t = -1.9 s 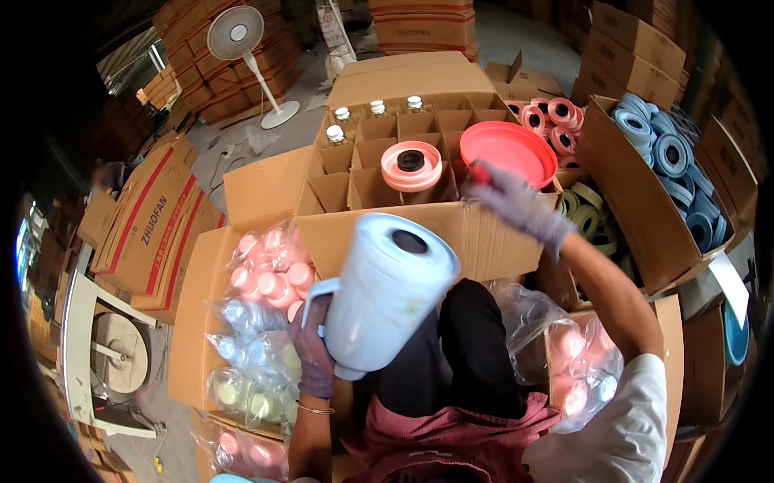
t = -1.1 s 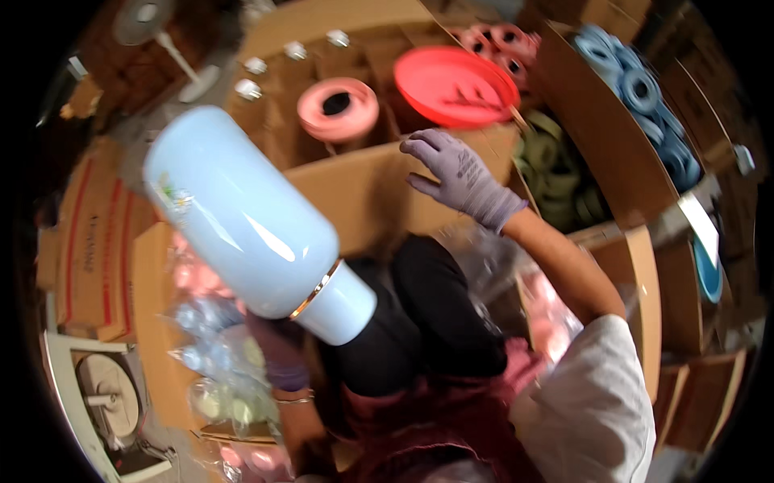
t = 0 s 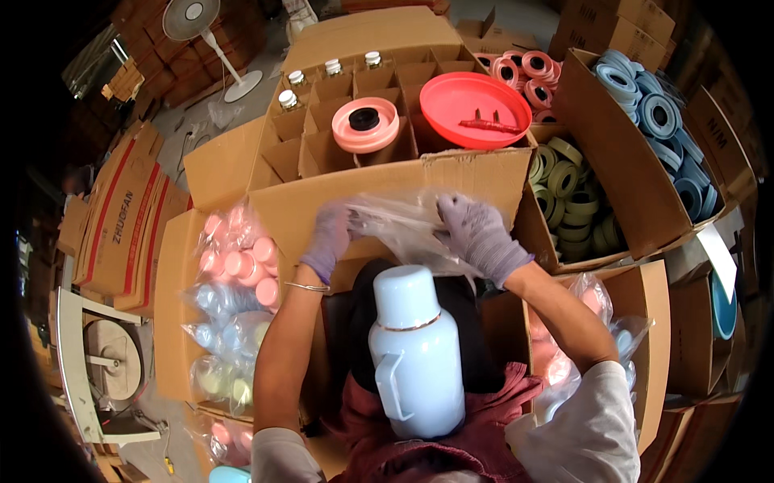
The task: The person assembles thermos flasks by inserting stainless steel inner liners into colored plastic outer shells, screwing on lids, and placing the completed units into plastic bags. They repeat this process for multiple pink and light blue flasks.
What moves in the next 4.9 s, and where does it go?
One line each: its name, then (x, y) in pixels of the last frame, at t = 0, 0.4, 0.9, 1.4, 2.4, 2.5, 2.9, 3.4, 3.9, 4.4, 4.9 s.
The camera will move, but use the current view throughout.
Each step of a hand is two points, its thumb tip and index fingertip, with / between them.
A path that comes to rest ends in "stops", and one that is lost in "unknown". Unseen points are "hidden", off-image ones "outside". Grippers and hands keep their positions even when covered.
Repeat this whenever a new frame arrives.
light blue thermos flask: (415, 356) (415, 356) (439, 353) (282, 365) (234, 292) stops
clear plastic bag: (399, 223) (437, 260) (457, 335) (298, 364) (237, 294) stops
pink thermos shell: hidden hidden (260, 318) hidden hidden hidden (279, 287) (253, 242) (428, 310) stops
pink cup lid: (267, 291) (267, 291) (267, 291) (267, 291) (279, 300) (267, 294) (367, 108) (490, 115) stops
silver inner liner with white stopper: (289, 103) (289, 103) (289, 103) (289, 103) (289, 103) (289, 103) (289, 103) (289, 103) (289, 103) (305, 103) (310, 121)
left hand: (355, 199)/(367, 214) (400, 349)/(403, 317) (359, 392)/(365, 378) (284, 387)/(276, 373) (223, 317)/(213, 310) (218, 320)/(211, 313) (285, 292)/(280, 277) (222, 324)/(217, 312) (289, 265)/(286, 256) (304, 163)/(283, 144) (243, 152)/(284, 126)
right hand: (435, 216)/(449, 211) (467, 276)/(468, 258) (493, 423)/(489, 413) (382, 375)/(360, 356) (278, 297)/(268, 285) (263, 293)/(252, 279) (360, 129)/(344, 69) (416, 122)/(417, 98) (313, 125)/(319, 120) (298, 111)/(298, 95) (345, 112)/(334, 68)

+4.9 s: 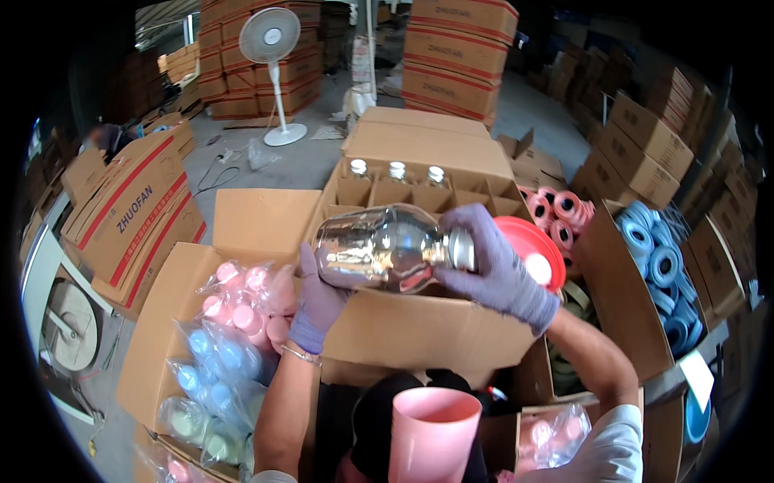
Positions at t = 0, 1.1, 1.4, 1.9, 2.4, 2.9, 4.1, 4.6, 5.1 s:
pink thermos shell: (433, 437) (376, 465) (411, 449) (419, 389) (423, 397) (422, 464) (449, 481) (451, 479) outside
silver inner liner with white stopper: (387, 249) (423, 479) (449, 440) (474, 382) (516, 429) (437, 429) (443, 451) hidden hidden
pink base cap with black center: (422, 254) (422, 254) (422, 254) (422, 254) (422, 254) (418, 252) (486, 390) (440, 429) (431, 436)
left hand: (300, 244)/(346, 232) (345, 457)/(347, 443) (377, 430)/(382, 419) (385, 394)/(390, 388) (352, 383)/(357, 377) (447, 433)/(429, 417) (469, 435)/(502, 397) (418, 467)/(442, 423) (415, 432)/(424, 407)
right hand: (439, 266)/(444, 221) outside/(458, 465) outside/(499, 449) (491, 429)/(521, 366) (493, 464)/(525, 397) (426, 254)/(413, 235) (461, 399)/(451, 378) (462, 411)/(445, 407) (463, 457)/(452, 435)

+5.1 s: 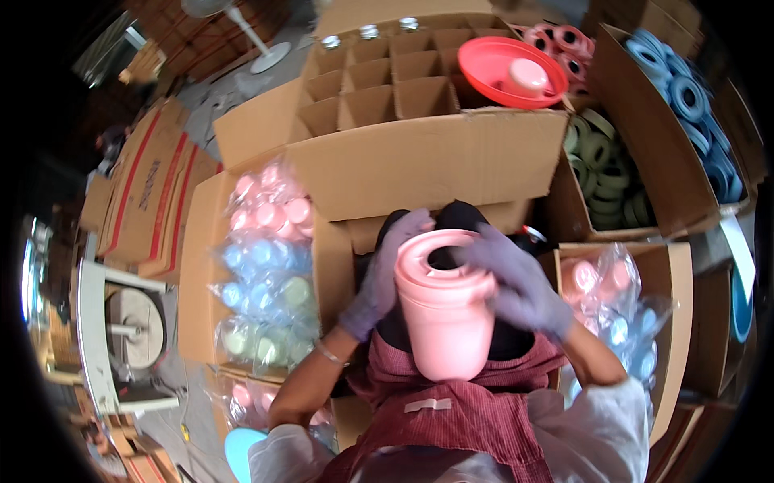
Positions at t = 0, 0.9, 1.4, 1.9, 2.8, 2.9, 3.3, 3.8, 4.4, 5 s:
pink thermos shell: (447, 320) (494, 311) (501, 299) (499, 293) (497, 289) (488, 295) (490, 287) (407, 73) (438, 100) (466, 294)
pink cup lid: (526, 77) (526, 77) (526, 77) (526, 77) (526, 77) (526, 77) (526, 77) (518, 64) (513, 165) (421, 180)
pink base cap with black center: (443, 262) (569, 307) (571, 300) (570, 288) (572, 282) (565, 278) (565, 273) (358, 12) (376, 36) (527, 341)
left hand: (426, 261)/(432, 230) (459, 293)/(465, 279) (456, 281)/(470, 261) (459, 282)/(467, 263) (441, 274)/(449, 261) (434, 274)/(441, 262) (426, 262)/(433, 253) (404, 130)/(380, 95) (421, 145)/(439, 127) (441, 247)/(459, 230)
right hand: (480, 283)/(463, 255) (569, 273)/(543, 253) (546, 269)/(544, 239) (550, 261)/(546, 230) (570, 252)/(553, 229) (577, 257)/(558, 218) (554, 292)/(541, 227) (516, 78)/(513, 40) (495, 206)/(524, 152) (585, 150)/(585, 146)

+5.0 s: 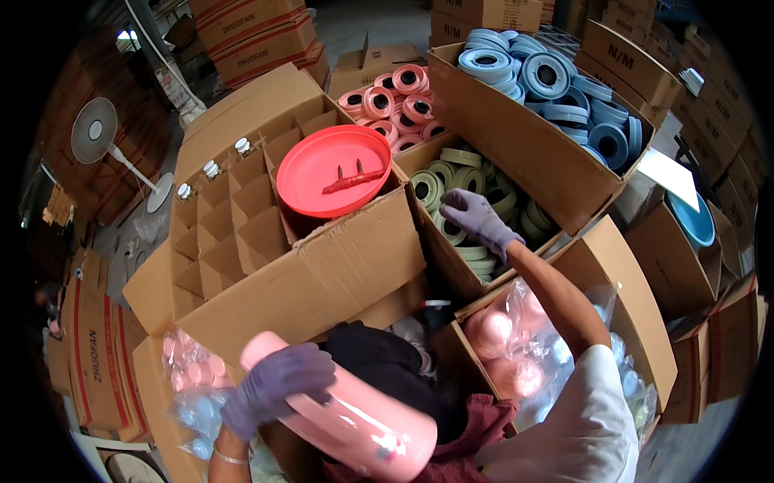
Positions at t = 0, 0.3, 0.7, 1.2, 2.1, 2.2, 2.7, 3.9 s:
pink thermos shell: (357, 423) (346, 399) (353, 423) (381, 435) (384, 422) (384, 422) (384, 422) (396, 426)
pink cup lid: (262, 354) (287, 354) (298, 357) (326, 372) (331, 375) (331, 375) (331, 375) (305, 398)
clear plastic bag: hidden hidden hidden hidden (200, 323) (166, 328) (251, 294) (392, 441)
left hand: (314, 394)/(320, 377) (324, 412)/(318, 394) (309, 433)/(304, 418) (327, 431)/(315, 400) (212, 340)/(207, 339) (162, 325)/(163, 317) (233, 324)/(229, 293) outside
right hand: (442, 209)/(443, 201) (430, 150)/(434, 142) (506, 225)/(505, 217) (554, 314)/(551, 301) (397, 320)/(389, 308) (352, 313)/(345, 300) (246, 226)/(250, 236) (481, 440)/(469, 418)

